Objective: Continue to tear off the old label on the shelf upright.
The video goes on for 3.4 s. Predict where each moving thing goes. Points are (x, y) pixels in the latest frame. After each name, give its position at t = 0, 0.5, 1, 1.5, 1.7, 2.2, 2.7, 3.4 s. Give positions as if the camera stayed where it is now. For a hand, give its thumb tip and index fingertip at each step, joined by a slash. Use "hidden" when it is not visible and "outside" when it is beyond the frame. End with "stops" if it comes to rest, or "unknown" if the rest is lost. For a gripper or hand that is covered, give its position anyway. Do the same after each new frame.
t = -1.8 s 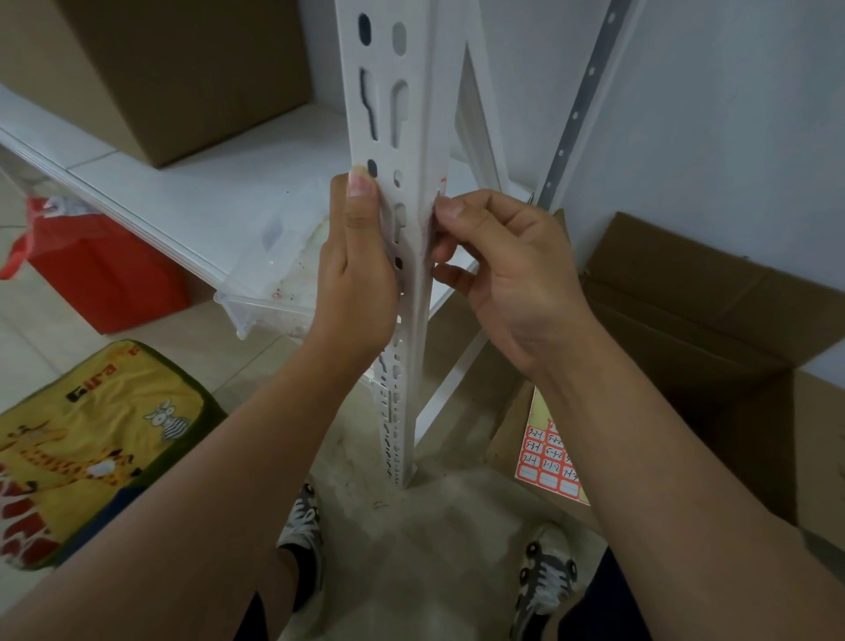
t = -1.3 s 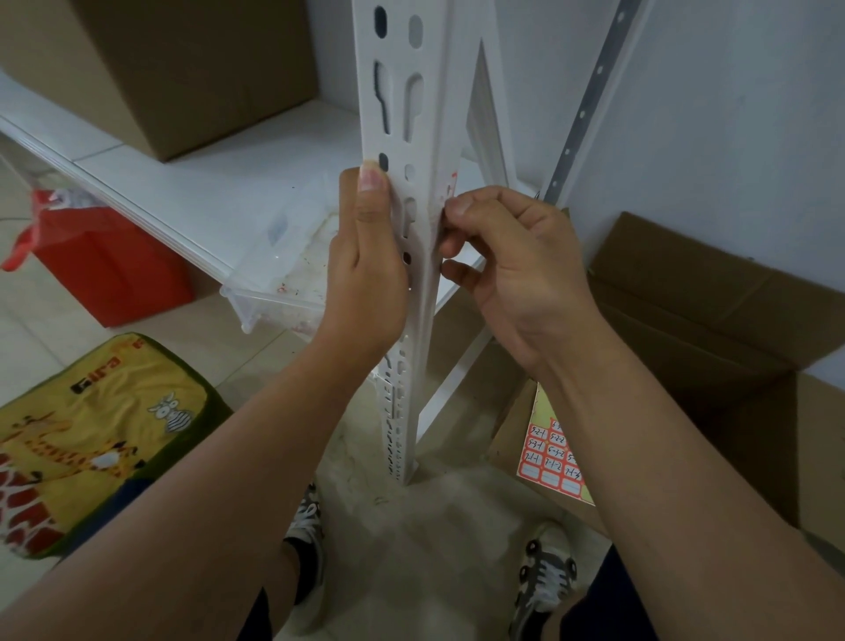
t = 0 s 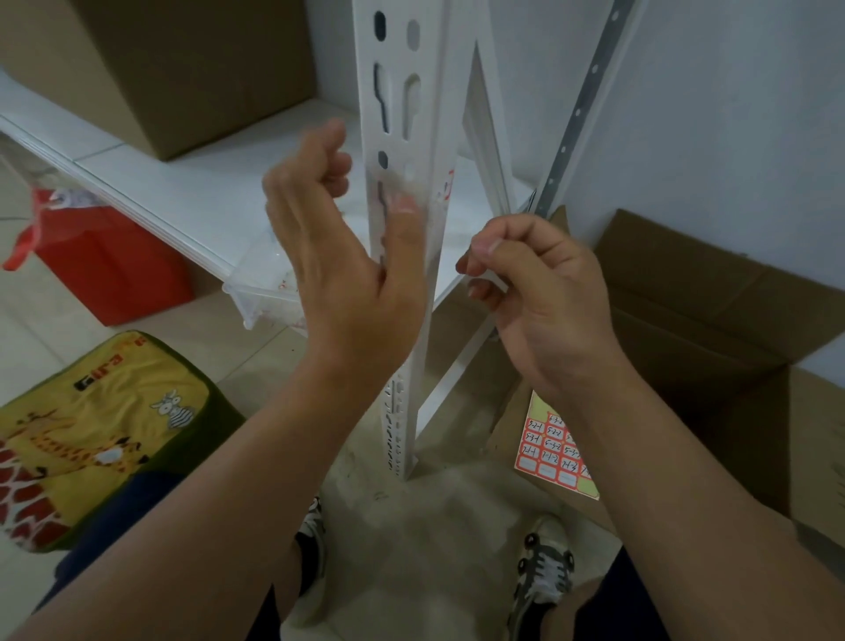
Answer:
left hand: (396, 192)/(347, 146) (469, 269)/(472, 238) (463, 268)/(459, 269) (314, 225)/(316, 252) (320, 255)/(324, 257) (294, 253)/(309, 251) (349, 173)/(337, 129) (448, 181)/(348, 105)
right hand: (470, 246)/(469, 248) (487, 263)/(465, 270) (491, 273)/(450, 289) (507, 271)/(472, 279) (497, 263)/(464, 256) (473, 263)/(453, 241) (463, 248)/(455, 219) (505, 215)/(477, 197)

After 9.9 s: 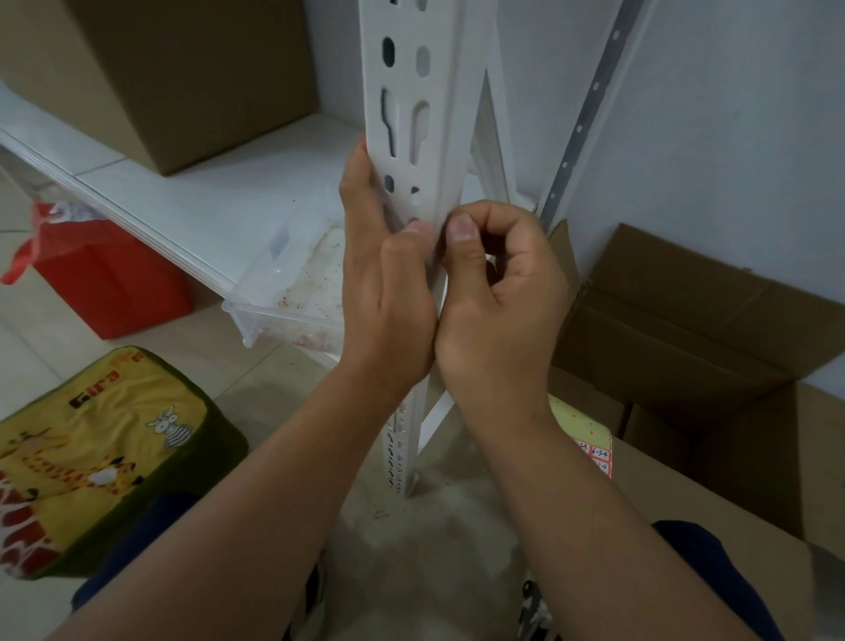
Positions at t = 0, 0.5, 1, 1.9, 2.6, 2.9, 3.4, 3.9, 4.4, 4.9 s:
right hand: (460, 221)/(451, 220) (469, 248)/(468, 224) (462, 205)/(454, 206) (524, 227)/(473, 250) (520, 233)/(439, 228) (515, 237)/(434, 233) (516, 254)/(475, 259) (513, 245)/(490, 250) (475, 254)/(456, 239) (475, 242)/(473, 199)

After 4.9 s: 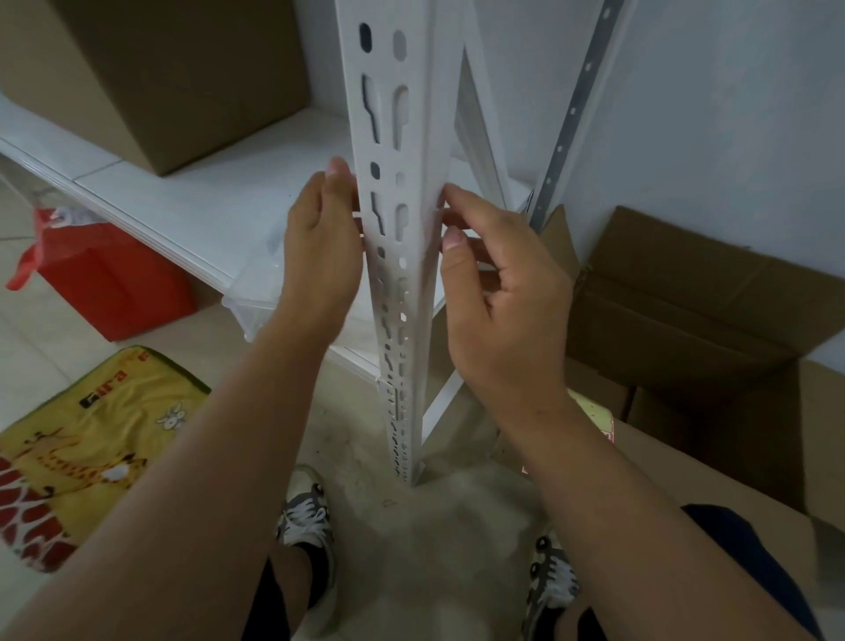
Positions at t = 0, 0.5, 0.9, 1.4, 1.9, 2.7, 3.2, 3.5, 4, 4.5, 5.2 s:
left hand: (332, 164)/(375, 196) (340, 160)/(416, 174) (340, 161)/(414, 183) (343, 166)/(415, 177) (341, 162)/(416, 184) (345, 162)/(415, 180) (342, 164)/(421, 181) (345, 168)/(421, 175) (347, 162)/(424, 182) (343, 164)/(420, 186) (345, 169)/(420, 190)
right hand: (462, 225)/(459, 183) (463, 217)/(459, 186) (463, 198)/(458, 175) (463, 201)/(453, 199) (472, 201)/(464, 180) (460, 216)/(457, 197) (460, 206)/(453, 199) (464, 208)/(452, 206) (461, 201)/(455, 187) (453, 194)/(454, 200) (455, 196)/(455, 190)

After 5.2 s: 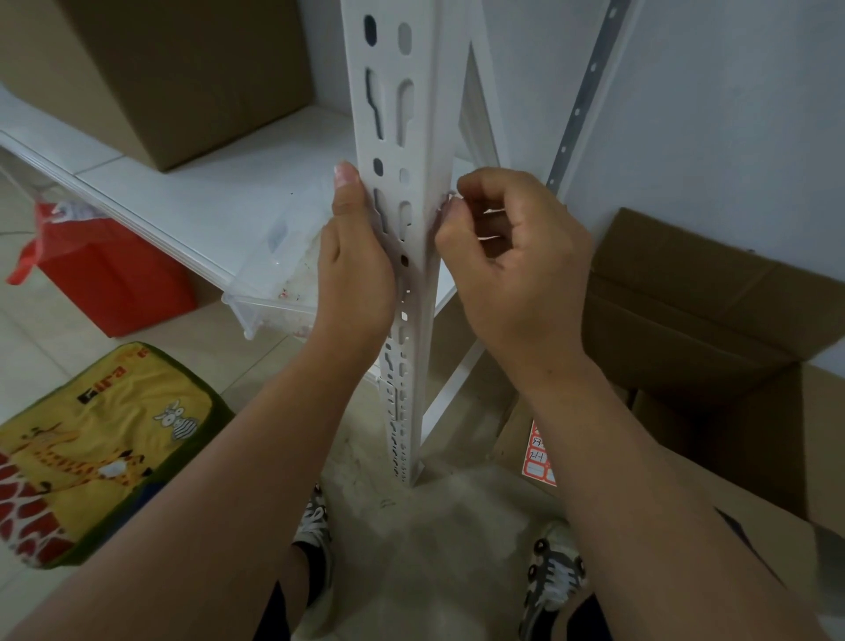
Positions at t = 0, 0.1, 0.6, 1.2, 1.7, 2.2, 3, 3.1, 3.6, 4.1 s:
left hand: (347, 165)/(424, 188) (348, 164)/(423, 186) (346, 167)/(420, 186) (347, 164)/(418, 187) (351, 170)/(420, 199) (352, 168)/(419, 193) (447, 235)/(448, 219) (455, 237)/(458, 217) (461, 237)/(460, 223) (301, 158)/(305, 236)
right hand: (459, 194)/(459, 188) (458, 192)/(454, 180) (457, 190)/(453, 198) (461, 196)/(455, 185) (466, 199)/(450, 202) (468, 198)/(463, 216) (476, 236)/(468, 248) (480, 233)/(466, 252) (483, 224)/(450, 252) (500, 233)/(453, 257)

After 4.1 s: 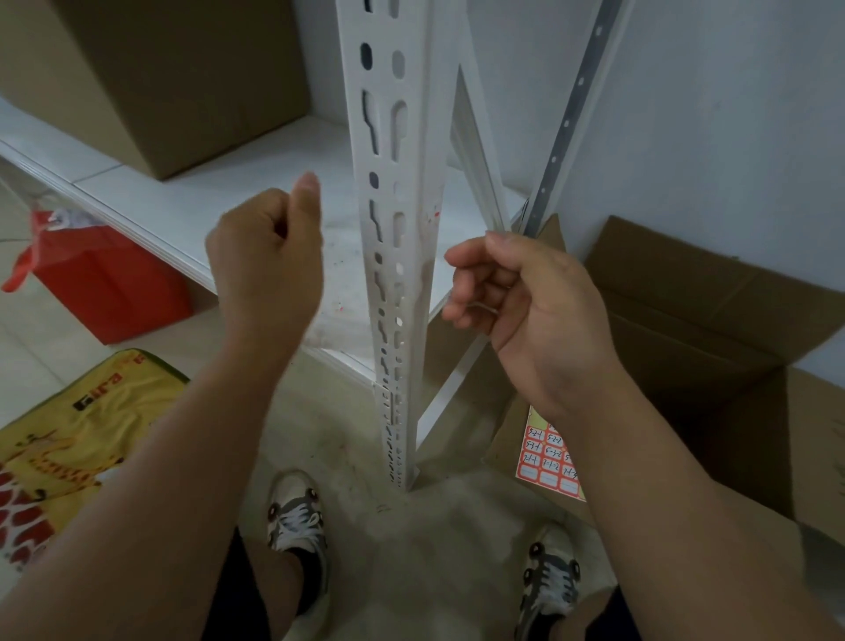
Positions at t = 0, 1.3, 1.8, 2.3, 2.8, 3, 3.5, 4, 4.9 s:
left hand: (299, 171)/(303, 244) (348, 182)/(425, 206) (347, 186)/(427, 205) (345, 190)/(411, 189) (347, 193)/(417, 194) (345, 187)/(417, 192) (347, 190)/(416, 190) (344, 192)/(426, 204) (357, 210)/(366, 204)
right hand: (489, 242)/(445, 264) (446, 238)/(446, 217) (443, 226)/(445, 208) (448, 226)/(444, 218) (445, 237)/(439, 228) (452, 229)/(447, 215) (439, 236)/(431, 233) (432, 230)/(433, 225) (419, 241)/(436, 251)

